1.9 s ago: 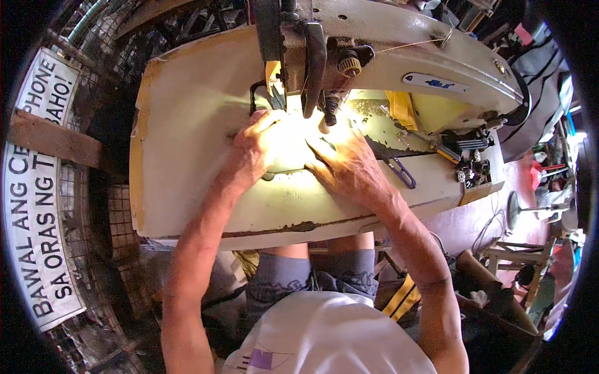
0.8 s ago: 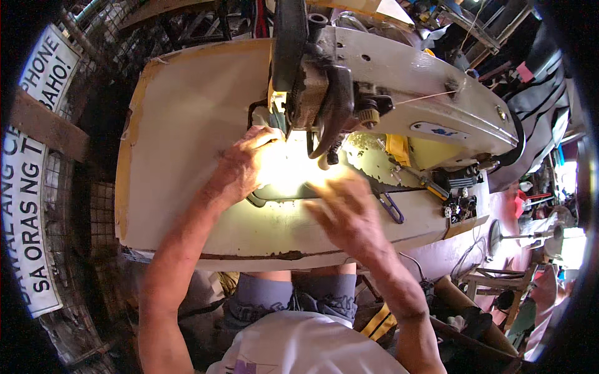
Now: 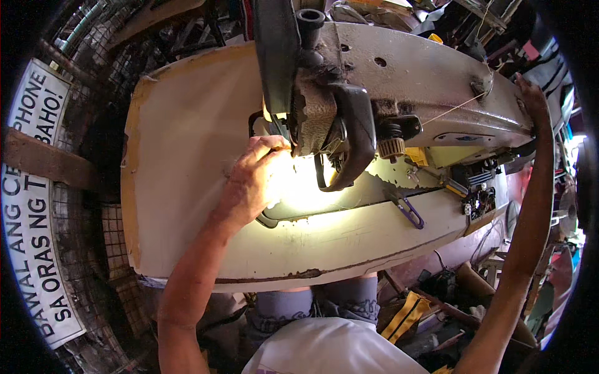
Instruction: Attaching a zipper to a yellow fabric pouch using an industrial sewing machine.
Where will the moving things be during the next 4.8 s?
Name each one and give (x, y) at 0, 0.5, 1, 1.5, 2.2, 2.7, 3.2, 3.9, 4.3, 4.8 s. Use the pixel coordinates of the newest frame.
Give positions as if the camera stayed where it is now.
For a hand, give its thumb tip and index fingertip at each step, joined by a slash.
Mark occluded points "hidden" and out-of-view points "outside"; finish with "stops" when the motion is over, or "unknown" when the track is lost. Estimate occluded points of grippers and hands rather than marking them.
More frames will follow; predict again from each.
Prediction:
yellow fabric panel with black zipper: (276, 122) (277, 114) (258, 113) (246, 115) (244, 119) (246, 117) (218, 116) (228, 126) (235, 159) (245, 163)
black sewing machine handwheel: (532, 117) (535, 122) (535, 132) (535, 132) (535, 132) (535, 132) (535, 132) (532, 121) (527, 121) (531, 133)
left hand: (285, 175)/(289, 157) (283, 170)/(287, 145) (282, 184)/(289, 170) (282, 183)/(289, 172) (278, 179)/(288, 167) (282, 182)/(289, 171) (280, 174)/(277, 143) (282, 192)/(290, 179) (291, 231)/(301, 219) (313, 201)/(321, 180)
right hand: (522, 87)/(516, 72) (537, 82)/(540, 75) (442, 203)/(461, 186) (445, 191)/(478, 179) (444, 192)/(478, 180) (446, 193)/(465, 179) (532, 121)/(549, 109) (528, 100)/(528, 83) (536, 107)/(538, 95) (396, 207)/(403, 188)

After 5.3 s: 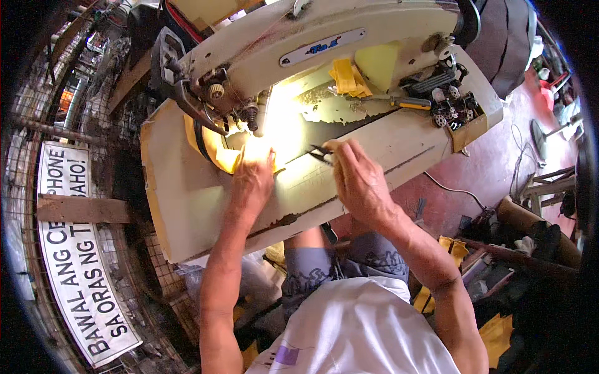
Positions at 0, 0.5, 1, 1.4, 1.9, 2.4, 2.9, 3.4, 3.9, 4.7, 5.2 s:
purple thread snips: (325, 155) (297, 157) (293, 150) (293, 149) (295, 141) (293, 153) (288, 157) (298, 142) (308, 127) (301, 147) (304, 141)
left hand: (271, 165)/(270, 164) (265, 172)/(258, 152) (254, 151)/(251, 146) (273, 148)/(267, 146) (276, 157)/(264, 141) (281, 160)/(279, 148) (281, 161)/(278, 153) (273, 156)/(263, 143) (282, 169)/(270, 151) (263, 153)/(259, 144) (263, 151)/(266, 147)
right hand: (335, 165)/(333, 147) (294, 168)/(302, 147) (280, 160)/(285, 157) (283, 156)/(291, 153) (293, 151)/(301, 146) (302, 161)/(301, 138) (299, 164)/(296, 149) (298, 159)/(297, 145) (308, 137)/(313, 112) (286, 153)/(289, 152) (291, 147)/(299, 152)

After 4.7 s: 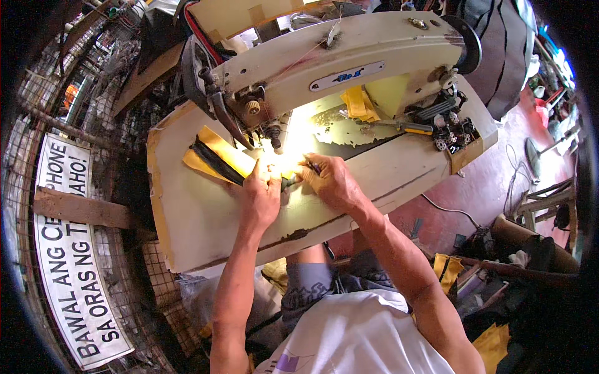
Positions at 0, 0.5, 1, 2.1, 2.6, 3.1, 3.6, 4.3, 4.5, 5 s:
yellow fabric panel with black zipper: (229, 166) (229, 159) (227, 158) (229, 156) (230, 156) (232, 155) (239, 153) stops
purple thread snips: (314, 165) (318, 159) (308, 182) (308, 156) (314, 166) (317, 154) (313, 168) (317, 164) (306, 164) (324, 161)
left hand: (277, 169)/(272, 160) (276, 167)/(278, 163) (282, 168)/(281, 163) (289, 172)/(289, 167) (287, 178)/(288, 176) (288, 178)/(289, 173) (292, 163)/(284, 159) (299, 174)/(283, 157) (297, 174)/(283, 159) (285, 167)/(278, 157)
right hand: (300, 170)/(301, 169) (304, 165)/(311, 170) (297, 185)/(296, 172) (304, 162)/(307, 151) (304, 169)/(307, 156) (304, 161)/(314, 148) (303, 173)/(312, 172) (310, 172)/(316, 164) (306, 173)/(316, 165) (316, 169)/(319, 160)

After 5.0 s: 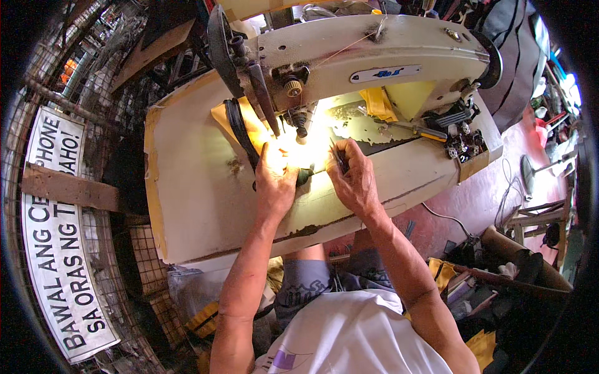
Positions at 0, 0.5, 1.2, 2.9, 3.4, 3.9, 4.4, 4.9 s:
purple thread snips: (338, 156) (328, 157) (321, 160) (328, 162) (327, 162) (328, 160) (328, 162) (333, 147)
left hand: (295, 159)/(289, 147) (308, 162)/(300, 154) (296, 157)/(292, 148) (297, 162)/(285, 141) (297, 163)/(288, 141) (300, 163)/(289, 143) (300, 165)/(294, 144) (302, 165)/(296, 149)
right hand: (329, 164)/(332, 155) (323, 165)/(334, 165) (321, 168)/(325, 150) (321, 165)/(320, 144) (318, 163)/(318, 146) (318, 163)/(320, 145) (321, 163)/(321, 147) (330, 153)/(330, 140)

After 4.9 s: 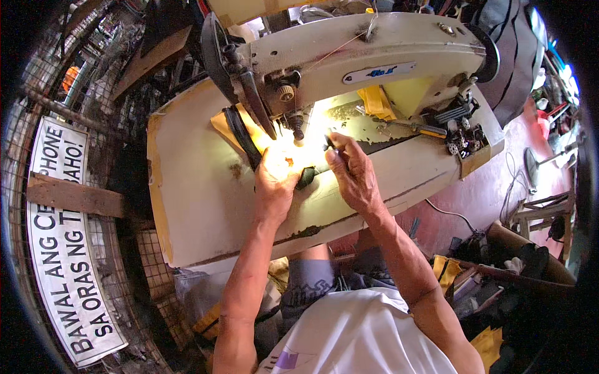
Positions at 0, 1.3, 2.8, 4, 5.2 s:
yellow fabric panel with black zipper: (247, 137) (231, 183) (211, 219) (219, 222) (224, 214)
purple thread snips: (332, 147) (339, 173) (388, 158) hidden (394, 155)
left hand: (302, 166)/(296, 150) (196, 201)/(194, 194) (304, 180)/(289, 170) (227, 218)/(209, 194) (179, 211)/(161, 199)
right hand: (329, 153)/(329, 140) (318, 174)/(318, 159) (380, 154)/(387, 136) (370, 170)/(370, 150) (307, 243)/(292, 210)

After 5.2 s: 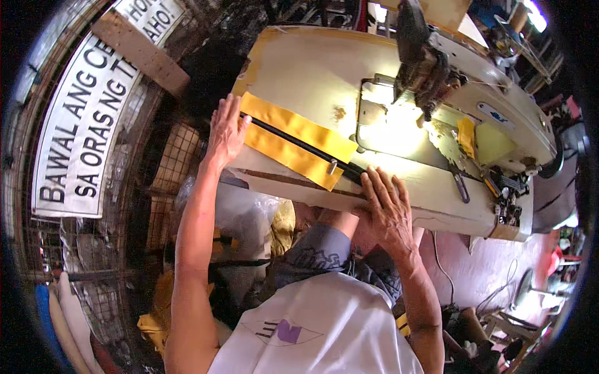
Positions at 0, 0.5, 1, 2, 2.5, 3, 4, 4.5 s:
yellow fabric panel with black zipper: (298, 143) (299, 140) (216, 186) (214, 247) hidden hidden hidden hidden
left hand: (251, 117)/(239, 97) (242, 113)/(237, 108) (151, 172)/(151, 165) (331, 212)/(330, 194) unknown
right hand: (358, 211)/(368, 174) (373, 195)/(376, 172) (322, 217)/(321, 201) (349, 242)/(350, 227) (343, 226)/(346, 215) (353, 231)/(360, 217) (419, 314)/(431, 310) (414, 313)/(422, 308)

